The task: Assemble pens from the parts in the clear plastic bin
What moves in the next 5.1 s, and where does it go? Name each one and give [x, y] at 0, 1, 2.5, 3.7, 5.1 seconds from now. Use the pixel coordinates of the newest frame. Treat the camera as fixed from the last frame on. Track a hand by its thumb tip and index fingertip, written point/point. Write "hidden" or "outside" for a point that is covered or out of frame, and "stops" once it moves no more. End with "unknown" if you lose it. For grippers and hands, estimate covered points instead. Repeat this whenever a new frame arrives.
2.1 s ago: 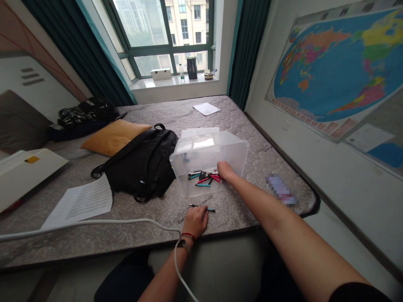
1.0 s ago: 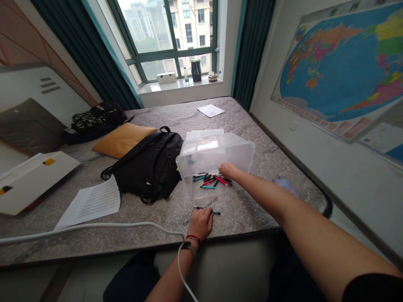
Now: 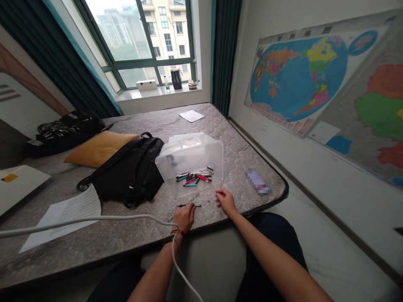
right hand: [216, 194]/[215, 193] [204, 206]/[202, 205] [202, 203]/[201, 205] [199, 202]/[199, 204] [199, 203]/[199, 202]

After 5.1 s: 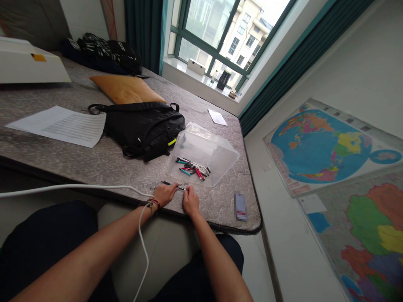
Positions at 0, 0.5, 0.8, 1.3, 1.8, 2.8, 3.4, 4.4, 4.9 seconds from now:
blue and black pen: [174, 186] [173, 186] [171, 186] [173, 186] [173, 187] [148, 171] [151, 175] stops
left hand: [178, 189]/[177, 187] [178, 189]/[177, 187] [178, 189]/[177, 187] [177, 189]/[178, 187] [176, 189]/[179, 188] [149, 174]/[144, 177] [170, 190]/[164, 195] [187, 175]/[189, 176] [193, 177]/[193, 175]
right hand: [185, 191]/[185, 190] [186, 190]/[185, 189] [185, 191]/[184, 190] [186, 191]/[184, 192] [186, 191]/[183, 194] [201, 197]/[200, 191] [202, 197]/[201, 189] stops

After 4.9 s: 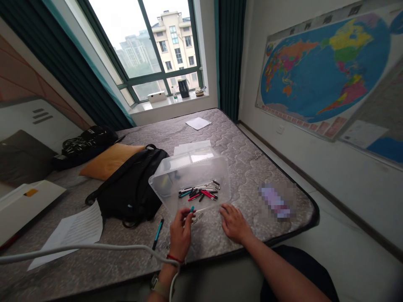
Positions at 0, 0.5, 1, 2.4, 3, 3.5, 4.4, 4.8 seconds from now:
blue pen barrel: [191, 211] [187, 238] [197, 219] hidden hidden [186, 231] stops
left hand: [191, 216]/[192, 212] [183, 240]/[183, 235] [199, 223]/[199, 220] [196, 218]/[199, 216] [193, 209]/[196, 210] [192, 206]/[193, 205] [188, 201]/[192, 197] [194, 198]/[193, 195]

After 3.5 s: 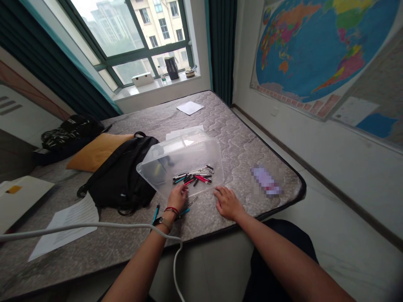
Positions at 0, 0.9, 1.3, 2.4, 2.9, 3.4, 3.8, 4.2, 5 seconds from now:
red pen barrel: [189, 181] [186, 182] [185, 182] [185, 211] [188, 214] [186, 214] [186, 214] [188, 212] [190, 212]
left hand: [187, 191]/[188, 189] [183, 186]/[186, 182] [188, 182]/[186, 180] [187, 215]/[187, 209] [187, 217]/[188, 210] [183, 218]/[187, 214] [183, 217]/[187, 215] stops
right hand: [218, 203]/[214, 194] [219, 202]/[214, 194] [219, 202]/[214, 194] [217, 202]/[212, 195] [198, 195]/[197, 194] [185, 187]/[185, 186] [182, 187]/[183, 186] [193, 205]/[200, 204] [190, 212]/[187, 211]

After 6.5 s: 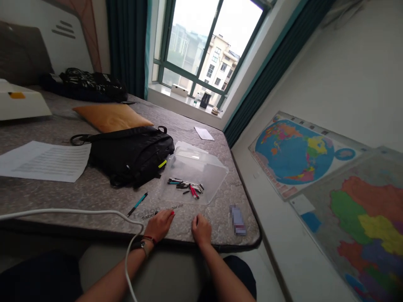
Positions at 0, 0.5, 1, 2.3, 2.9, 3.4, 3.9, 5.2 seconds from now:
black pen grip section: hidden hidden [200, 195] [192, 210] [192, 211] [193, 211] [193, 210] [181, 213]
right hand: [197, 218]/[196, 221] [197, 218]/[196, 221] [202, 196]/[202, 196] [194, 212]/[192, 210] [194, 215]/[194, 212] [195, 215]/[195, 212] [196, 214]/[195, 210] [186, 215]/[183, 212]

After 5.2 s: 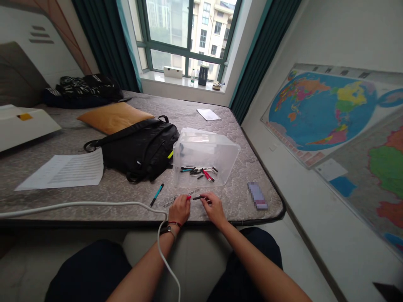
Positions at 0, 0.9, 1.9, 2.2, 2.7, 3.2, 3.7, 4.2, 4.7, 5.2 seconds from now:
black pen grip section: [197, 198] [208, 196] [207, 196] [207, 196] [207, 196] [207, 196] [207, 196] [200, 190] [198, 186] [196, 189]
thin pen refill: hidden hidden hidden hidden [190, 170] [187, 194] hidden hidden hidden hidden
right hand: [202, 199]/[199, 196] [212, 198]/[209, 196] [197, 174]/[194, 174] [195, 174]/[193, 176] [189, 171]/[188, 172] [189, 185]/[192, 185] [205, 191]/[204, 187] [199, 193]/[198, 191] [197, 188]/[199, 185] [198, 190]/[198, 185]

